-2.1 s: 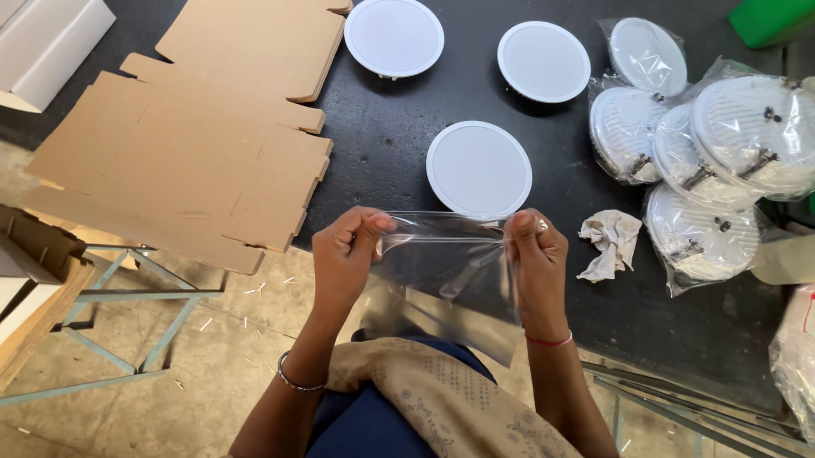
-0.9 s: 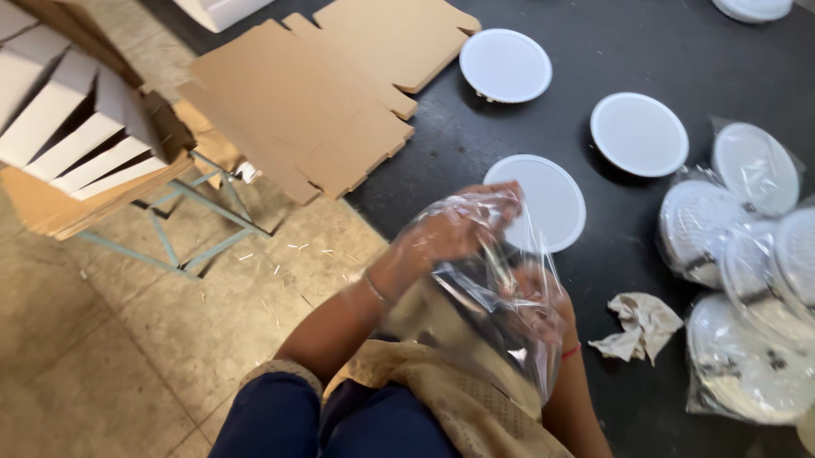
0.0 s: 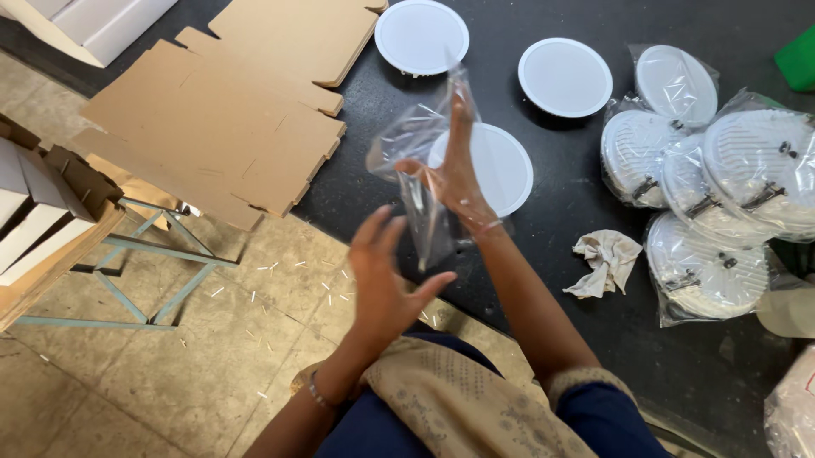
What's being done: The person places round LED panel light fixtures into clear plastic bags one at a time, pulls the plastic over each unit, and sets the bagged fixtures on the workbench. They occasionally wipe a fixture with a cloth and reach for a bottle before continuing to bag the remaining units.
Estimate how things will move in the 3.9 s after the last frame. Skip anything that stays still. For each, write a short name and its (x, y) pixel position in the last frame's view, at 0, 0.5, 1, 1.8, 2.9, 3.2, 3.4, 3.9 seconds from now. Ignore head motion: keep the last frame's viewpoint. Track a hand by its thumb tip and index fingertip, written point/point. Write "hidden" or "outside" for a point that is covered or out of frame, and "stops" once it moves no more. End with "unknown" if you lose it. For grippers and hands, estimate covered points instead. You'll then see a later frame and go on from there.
clear plastic bag: (423, 165) (370, 172) (359, 175) (395, 198) (508, 219) (508, 220) (501, 217) (503, 209)
round white LED panel light: (484, 172) (484, 172) (483, 164) (490, 258) (503, 227) (495, 223) (493, 210) (492, 202)
left hand: (429, 267)/(394, 226) (392, 194)/(395, 180) (419, 164)/(419, 155) (475, 197)/(475, 198) (561, 292)/(580, 281) (553, 311)/(581, 293) (509, 303)/(523, 248) (485, 226)/(514, 209)
right hand: (397, 173)/(457, 94) (440, 232)/(433, 223) (471, 204)/(475, 175) (558, 261)/(542, 252) (560, 253)/(548, 248) (547, 239)/(543, 224) (537, 239)/(542, 209) (555, 220)/(592, 190)

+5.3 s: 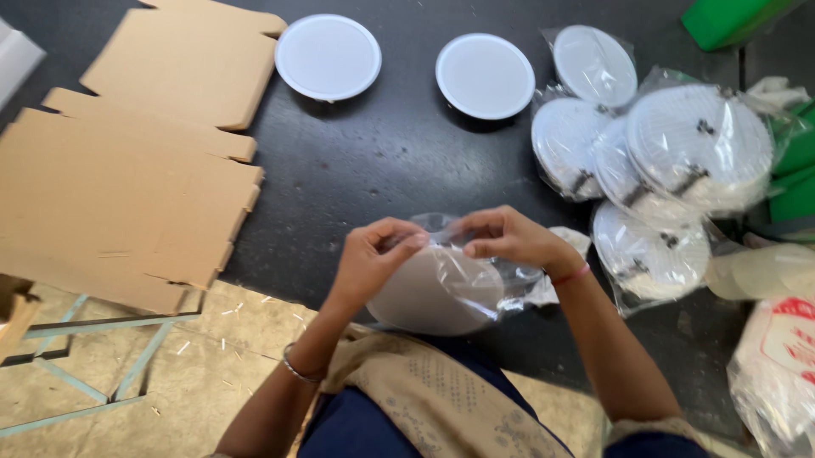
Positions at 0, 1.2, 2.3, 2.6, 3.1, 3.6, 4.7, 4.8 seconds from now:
clear plastic bag: (446, 274) (440, 283) (440, 289) (434, 293) (438, 288) (547, 9) (585, 52) (585, 52)
round white LED panel light: (433, 286) (437, 287) (438, 297) (433, 299) (437, 293) (553, 12) (587, 54) (587, 54)
left hand: (421, 243)/(423, 235) (498, 306)/(480, 264) (431, 259)/(454, 259) (438, 264)/(439, 258) (417, 251)/(444, 251) (320, 226)/(325, 210) (391, 267)/(401, 257) (412, 280)/(423, 271)
right hand: (468, 253)/(453, 239) (455, 243)/(445, 239) (456, 242)/(447, 253) (454, 254)/(445, 255) (459, 265)/(456, 262) (566, 49)/(601, 30) (560, 279)/(557, 279) (623, 332)/(620, 326)

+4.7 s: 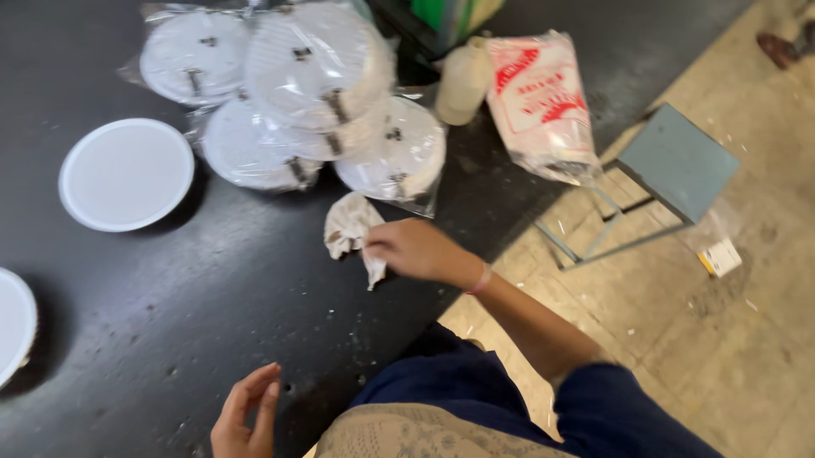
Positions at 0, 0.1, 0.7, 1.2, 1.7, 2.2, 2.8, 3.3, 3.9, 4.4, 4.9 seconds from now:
clear plastic bag: hidden hidden hidden hidden hidden hidden (573, 170) (671, 224) (468, 242) (489, 224) (496, 234)
clear plastic bag: hidden hidden hidden hidden hidden hidden hidden hidden hidden (651, 179) (641, 166)
left hand: (273, 385)/(271, 368) (298, 372)/(297, 354) (502, 282)/(510, 269) (545, 193)/(557, 163) (542, 180)/(547, 162) (559, 176)/(553, 161) (544, 186)/(534, 166) (573, 188)/(570, 162) (459, 204)/(445, 212) (433, 185)/(420, 201) (558, 158)/(546, 130)
right hand: (369, 252)/(371, 249) (446, 225)/(441, 221) (540, 154)/(535, 142) (554, 148)/(555, 141) (564, 165)/(566, 157) (564, 167)/(563, 161) (597, 185)/(591, 190) (719, 164)/(713, 161) (512, 206)/(519, 180) (709, 182)/(707, 177) (590, 222)/(595, 198)

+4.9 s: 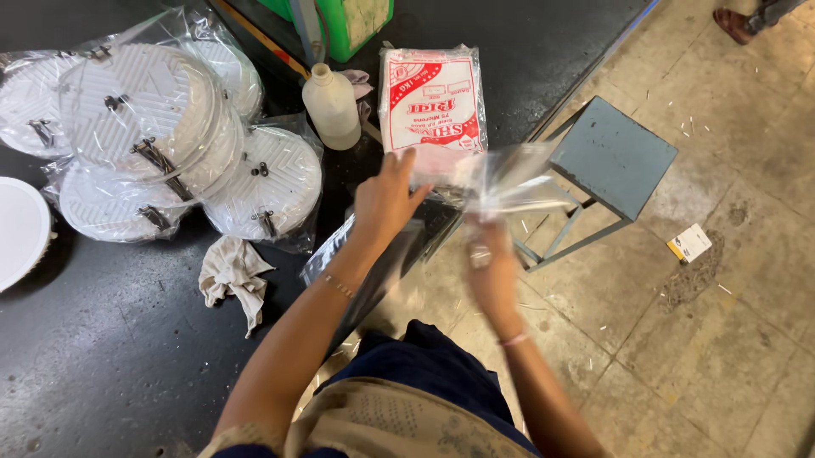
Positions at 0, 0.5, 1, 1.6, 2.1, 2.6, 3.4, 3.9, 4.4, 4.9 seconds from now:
clear plastic bag: (363, 274) (363, 274) (337, 293) (284, 298) (167, 450) outside outside outside outside (5, 389)
clear plastic bag: (516, 184) (434, 163) hidden hidden hidden hidden hidden hidden hidden hidden
left hand: (426, 183)/(409, 155) (423, 181)/(420, 177) (319, 232)/(286, 205) (181, 313)/(169, 299) outside outside outside outside outside outside
right hand: (473, 246)/(475, 221) (402, 141)/(402, 133) (398, 143)/(392, 131) (355, 220)/(358, 195) (176, 399)/(176, 385) outside outside outside outside outside

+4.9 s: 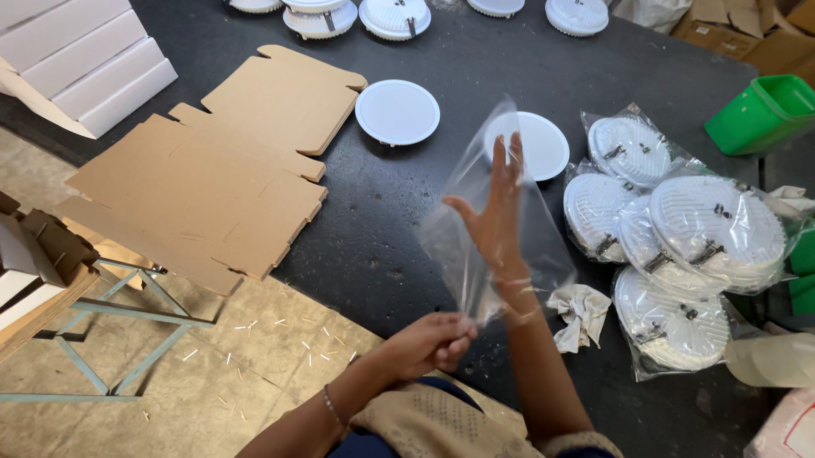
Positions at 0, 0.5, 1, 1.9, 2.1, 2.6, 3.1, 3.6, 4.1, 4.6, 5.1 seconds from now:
round white LED panel light: (527, 146) (527, 146) (527, 146) (527, 146) (527, 144) (532, 136) (536, 271) (479, 302) (448, 281) (419, 259) (416, 258)
clear plastic bag: (494, 223) (406, 253) (386, 227) (394, 221) (393, 219) (405, 215) (396, 217) (408, 242) (425, 260) (424, 265) (420, 268)
left hand: (461, 323)/(463, 336) (344, 212)/(344, 211) (376, 230)/(317, 177) (411, 268)/(420, 230) (410, 257)/(423, 228) (439, 243)/(436, 228) (442, 240)/(441, 228) (460, 280)/(459, 259) (477, 301)/(481, 276) (431, 345)/(436, 308) (392, 286)/(424, 270)
right hand: (446, 199)/(503, 140) (362, 279)/(389, 200) (400, 300)/(440, 221) (459, 263)/(461, 248) (532, 189)/(534, 165) (544, 157)/(541, 142) (597, 245)/(589, 242) (538, 299)/(525, 292) (503, 289)/(493, 282) (469, 268)/(456, 263) (466, 274)/(456, 270)

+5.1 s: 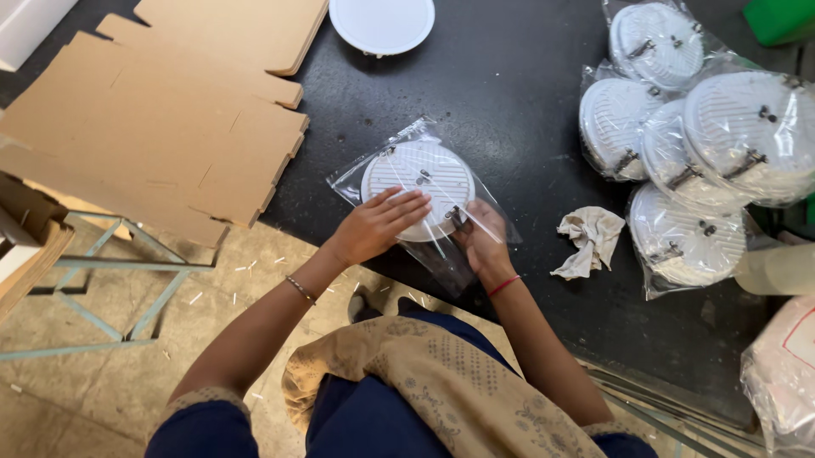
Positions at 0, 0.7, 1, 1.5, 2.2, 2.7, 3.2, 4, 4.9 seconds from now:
round white LED panel light: (418, 190) (459, 251) (465, 249) (473, 248) (484, 251) (476, 247) (484, 244) (491, 237) (683, 16)
clear plastic bag: (423, 201) (460, 224) (463, 229) (467, 237) (477, 244) (467, 243) (473, 247) (471, 243) (679, 24)
left hand: (396, 223)/(429, 204) (435, 212)/(442, 200) (443, 209)/(450, 202) (467, 188)/(468, 181) (497, 266)/(485, 197) (491, 204)/(490, 186) (464, 218)/(494, 213) (460, 216)/(469, 136) (338, 191)/(316, 148)
right hand: (472, 203)/(461, 199) (510, 201)/(492, 198) (496, 209)/(480, 197) (486, 213)/(484, 209) (491, 201)/(482, 203) (493, 204)/(481, 201) (494, 208)/(482, 209) (489, 225)/(490, 209) (645, 25)/(649, 29)

